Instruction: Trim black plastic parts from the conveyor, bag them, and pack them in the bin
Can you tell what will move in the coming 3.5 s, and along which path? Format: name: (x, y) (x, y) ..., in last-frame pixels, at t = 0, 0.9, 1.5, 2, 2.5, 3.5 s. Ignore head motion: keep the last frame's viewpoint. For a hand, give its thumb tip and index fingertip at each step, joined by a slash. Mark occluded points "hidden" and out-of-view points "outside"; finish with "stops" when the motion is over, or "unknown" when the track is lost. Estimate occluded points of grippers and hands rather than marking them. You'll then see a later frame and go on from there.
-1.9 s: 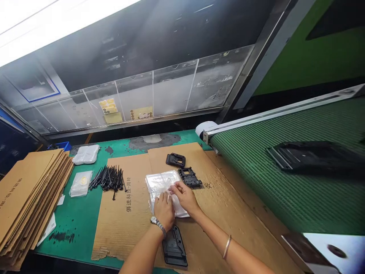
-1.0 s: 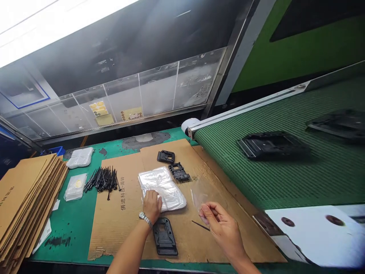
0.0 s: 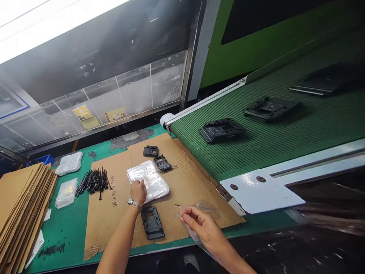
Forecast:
clear plastic bag: (200, 221) (151, 222) (121, 238) (114, 228) (119, 222) (125, 214)
black plastic plate with window: (152, 222) (152, 222) (152, 222) (145, 222) (149, 225) (132, 226)
left hand: (143, 185)/(146, 181) (151, 228)/(152, 234) (117, 233)/(110, 225) (103, 230)/(106, 224) (108, 221)/(111, 217) (120, 222)/(124, 217)
right hand: (182, 214)/(181, 217) (150, 236)/(156, 237) (125, 233)/(128, 238) (147, 220)/(156, 226) (146, 238)/(145, 236) (135, 227)/(135, 229)

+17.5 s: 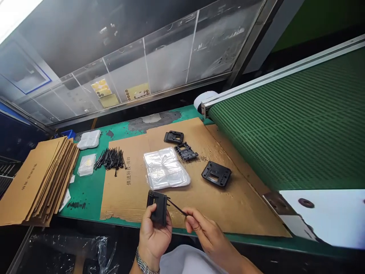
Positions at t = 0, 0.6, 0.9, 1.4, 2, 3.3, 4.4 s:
black plastic plate with window: (157, 207) (151, 211) (149, 213) (153, 219) (159, 229) (159, 249) (155, 213)
thin black trimming tool: (179, 209) (168, 221) (165, 226) (166, 223) (168, 220) (162, 214) hidden
left hand: (156, 205)/(157, 203) (148, 209)/(148, 208) (146, 211)/(147, 208) (150, 216)/(150, 215) (160, 223)/(159, 208) (149, 233)/(154, 221) (138, 203)/(144, 199)
right hand: (188, 216)/(181, 217) (169, 224)/(169, 233) (168, 227)/(170, 238) (171, 221)/(167, 231) (172, 221)/(171, 229) (167, 218)/(171, 228) (157, 233)/(159, 229)

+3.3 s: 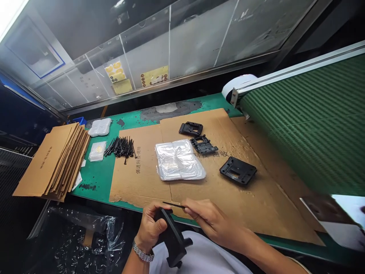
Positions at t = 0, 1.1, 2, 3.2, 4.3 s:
black plastic plate with window: (172, 237) (170, 202) (161, 214) (156, 215) (197, 200)
thin black trimming tool: (178, 205) hidden hidden (228, 200) (228, 200)
left hand: (165, 221)/(168, 210) (152, 191)/(158, 188) (152, 198)/(152, 188) (160, 208)/(170, 209) (160, 176)/(161, 176)
right hand: (185, 209)/(187, 219) (174, 221)/(174, 218) (182, 224)/(191, 238) (179, 196)/(173, 193) (168, 175)/(167, 178)

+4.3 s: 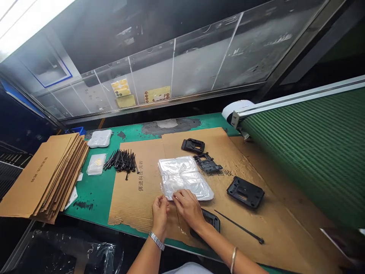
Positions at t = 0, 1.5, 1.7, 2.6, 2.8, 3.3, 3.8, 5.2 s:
black plastic plate with window: (208, 224) (208, 224) (208, 224) (208, 224) (208, 224) (208, 224) (209, 230) (201, 239)
clear plastic bag: (177, 185) (181, 215) (194, 218) (189, 224) (187, 222) (194, 220) (178, 218) (176, 220)
left hand: (168, 197)/(167, 197) (162, 213)/(169, 208) (167, 220)/(159, 208) (172, 212)/(171, 220) (178, 217)/(168, 210) (178, 227)/(180, 226) (164, 212)/(165, 219) (184, 239)/(185, 226)
right hand: (175, 196)/(174, 199) (184, 221)/(186, 228) (186, 221)/(189, 229) (201, 222)/(205, 227) (194, 214)/(195, 219) (178, 230)/(180, 238) (213, 237)/(220, 240) (205, 235)/(195, 232)

